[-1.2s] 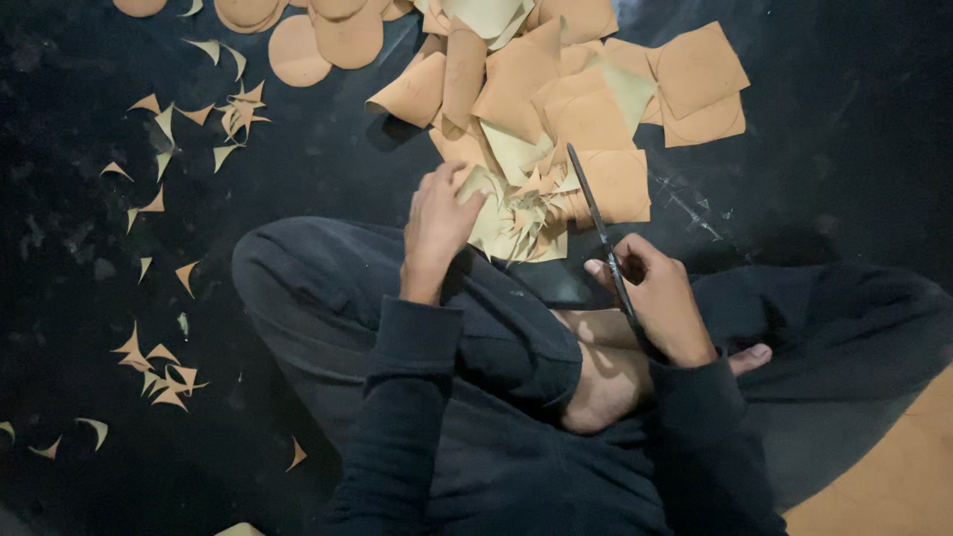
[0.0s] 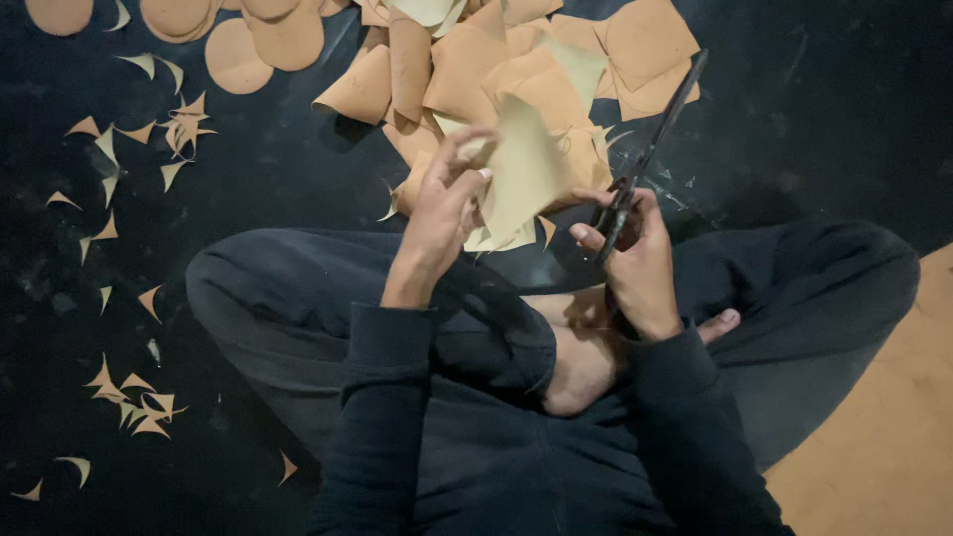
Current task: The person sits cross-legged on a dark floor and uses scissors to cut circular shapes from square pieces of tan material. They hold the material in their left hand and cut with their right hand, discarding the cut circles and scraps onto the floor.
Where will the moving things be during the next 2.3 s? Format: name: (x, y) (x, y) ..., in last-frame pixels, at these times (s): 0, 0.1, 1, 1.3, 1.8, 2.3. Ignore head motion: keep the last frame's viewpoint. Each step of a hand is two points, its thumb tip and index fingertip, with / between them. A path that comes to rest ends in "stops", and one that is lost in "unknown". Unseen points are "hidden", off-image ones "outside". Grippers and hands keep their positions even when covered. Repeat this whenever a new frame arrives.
black scissors: (631, 182) (633, 183) (612, 188) (606, 198) (563, 227) (577, 213)
tan sheet with pale yellow back: (515, 167) (503, 177) (543, 213) (461, 127) (476, 124) (509, 140)
left hand: (489, 173)/(486, 133) (500, 178)/(505, 164) (543, 231)/(545, 209) (458, 149)/(449, 135) (485, 151)/(463, 128) (528, 170)/(516, 149)
right hand: (574, 227)/(609, 206) (572, 230)/(608, 210) (578, 227)/(602, 215) (563, 245)/(581, 226) (561, 279)/(537, 248) (570, 245)/(556, 246)

